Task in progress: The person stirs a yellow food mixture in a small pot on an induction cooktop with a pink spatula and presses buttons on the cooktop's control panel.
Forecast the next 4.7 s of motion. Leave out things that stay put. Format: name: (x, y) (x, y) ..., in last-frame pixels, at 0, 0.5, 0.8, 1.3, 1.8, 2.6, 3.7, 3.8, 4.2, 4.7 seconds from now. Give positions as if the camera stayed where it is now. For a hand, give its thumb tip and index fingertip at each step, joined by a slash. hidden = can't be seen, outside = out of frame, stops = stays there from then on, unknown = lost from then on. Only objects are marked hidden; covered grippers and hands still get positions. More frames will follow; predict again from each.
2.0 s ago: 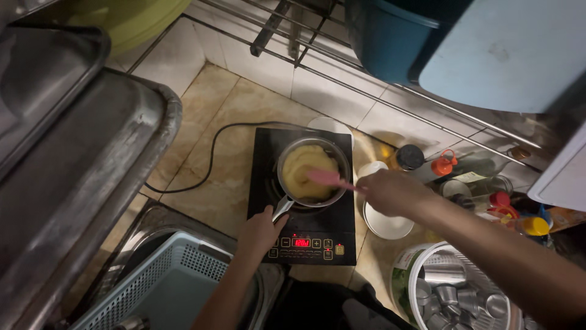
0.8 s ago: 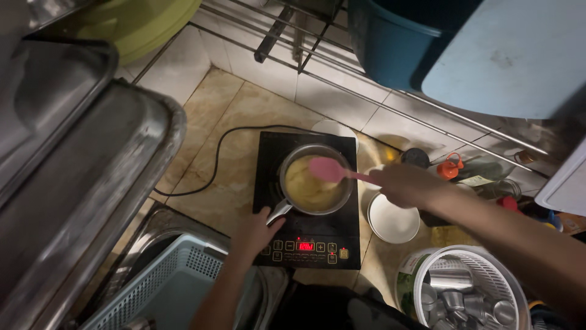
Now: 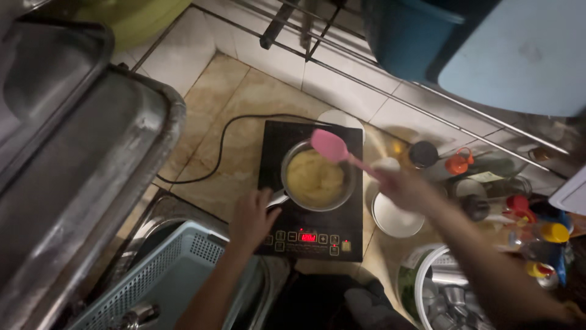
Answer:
pink spatula: (342, 154) (354, 194) (348, 188) (318, 161) (336, 152) (328, 176) (323, 168) (307, 173) (329, 165) (334, 180)
left hand: (280, 216)/(268, 208) (302, 262)/(293, 248) (305, 258)/(296, 237) (282, 212)/(270, 204) (283, 209)/(272, 200) (281, 210)/(269, 200) (281, 212)/(270, 200) (282, 212)/(271, 200) (282, 213)/(271, 205) (285, 215)/(273, 205)
right hand: (379, 189)/(372, 175) (377, 245)/(369, 232) (377, 228)/(369, 214) (337, 169)/(332, 166) (363, 160)/(349, 159) (355, 189)/(356, 196) (360, 182)/(352, 182) (342, 185)/(334, 184) (345, 182)/(341, 179) (365, 184)/(373, 190)

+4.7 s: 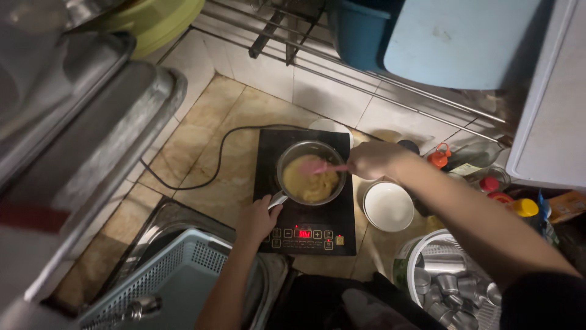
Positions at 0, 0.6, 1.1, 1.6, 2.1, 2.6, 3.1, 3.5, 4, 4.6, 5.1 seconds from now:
pink spatula: (323, 168) (315, 175) (329, 168) (314, 170) (319, 169) (326, 161) (331, 197) (316, 187) (321, 187) (324, 172) (314, 179)
left hand: (280, 206)/(269, 198) (291, 220)/(283, 213) (293, 220)/(286, 215) (293, 220)/(283, 212) (292, 219)/(285, 211) (292, 220)/(281, 213) (293, 220)/(283, 208) stops
right hand: (351, 169)/(360, 175) (336, 198)/(330, 193) (350, 181)/(348, 178) (337, 185)/(334, 181) (353, 187)/(336, 175) (360, 165)/(356, 166) (356, 197)/(359, 200) (353, 206)/(346, 207) (343, 202)/(340, 208) (356, 187)/(364, 196) (343, 194)/(335, 185)

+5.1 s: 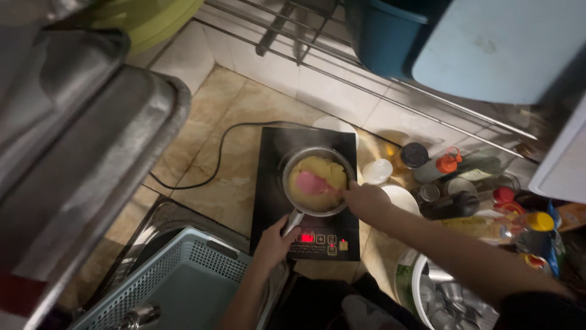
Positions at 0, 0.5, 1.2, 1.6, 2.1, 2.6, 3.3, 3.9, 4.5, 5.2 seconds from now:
pink spatula: (320, 186) (326, 179) (318, 189) (314, 189) (319, 180) (339, 185) (335, 171) (339, 186) (349, 170) (337, 183)
right hand: (351, 202)/(342, 193) (346, 192)/(346, 196) (348, 201)/(344, 201) (338, 200)/(335, 201) (355, 185)/(352, 184) (360, 185)/(367, 186) (377, 172)/(378, 173) (357, 187)/(336, 185) (361, 182)/(357, 182) (352, 191)/(370, 207)

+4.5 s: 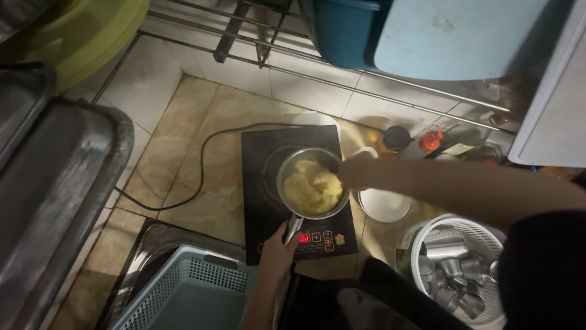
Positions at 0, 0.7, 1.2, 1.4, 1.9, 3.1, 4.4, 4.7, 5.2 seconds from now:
pink spatula: (337, 172) (326, 187) (318, 186) (323, 189) (332, 194) (341, 189) (350, 193) (330, 194) (328, 194)
right hand: (350, 182)/(347, 183) (342, 194)/(362, 207) (340, 203)/(337, 205) (356, 201)/(354, 199) (366, 197)/(366, 195) (361, 199)/(363, 207) (351, 193)/(354, 193) (359, 204)/(362, 209) (359, 197)/(369, 196)

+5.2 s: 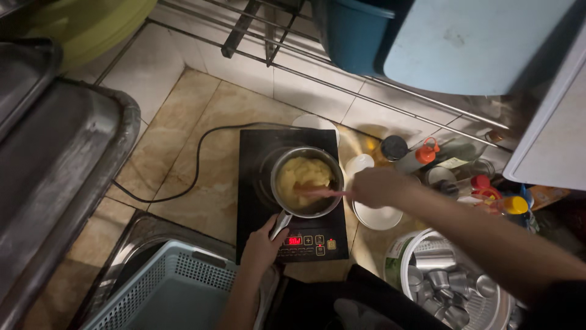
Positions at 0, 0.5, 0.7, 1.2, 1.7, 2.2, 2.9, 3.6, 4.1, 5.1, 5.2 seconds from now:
pink spatula: (322, 192) (309, 196) (322, 196) (338, 194) (327, 169) (328, 187) (315, 153) (319, 167) (355, 173) (351, 180) (352, 181)
left hand: (287, 232)/(276, 216) (286, 233)/(277, 216) (287, 231)/(276, 215) (288, 237)/(277, 219) (291, 241)/(279, 224) (290, 238)/(278, 222) (291, 238)/(279, 222) (292, 234)/(278, 221) (287, 231)/(278, 228) (290, 264)/(281, 244) (292, 264)/(283, 244)
right hand: (353, 198)/(362, 197) (334, 210)/(311, 210) (358, 199)/(354, 197) (379, 206)/(373, 197) (349, 175)/(347, 181) (348, 179)/(341, 184) (330, 146)/(332, 152) (308, 164)/(313, 167) (381, 148)/(367, 164) (355, 167)/(348, 174) (355, 168)/(349, 174)

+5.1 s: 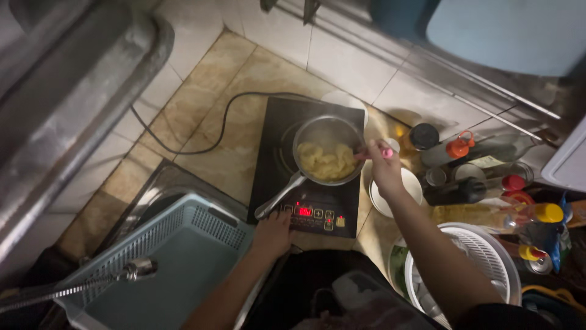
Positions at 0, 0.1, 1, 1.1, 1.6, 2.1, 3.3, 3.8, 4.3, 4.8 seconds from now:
pink spatula: (368, 155) (369, 156) (368, 172) (364, 166) (367, 148) (346, 173) (355, 162) (340, 160) (360, 158) (369, 132)
left hand: (294, 231)/(288, 211) (296, 230)/(290, 210) (295, 199)/(283, 191) (295, 200)/(283, 192) (295, 201)/(283, 192) (295, 200)/(285, 194) (298, 199)/(285, 195) (297, 198)/(287, 195) (297, 198)/(286, 195) (297, 199)/(284, 191)
right hand: (374, 141)/(366, 149) (374, 142)/(367, 148) (415, 155)/(401, 162) (415, 154)/(405, 161) (396, 136)/(393, 139) (364, 172)/(354, 175) (381, 160)/(377, 172) (351, 180)/(341, 177) (350, 162)/(349, 164) (403, 122)/(400, 137)

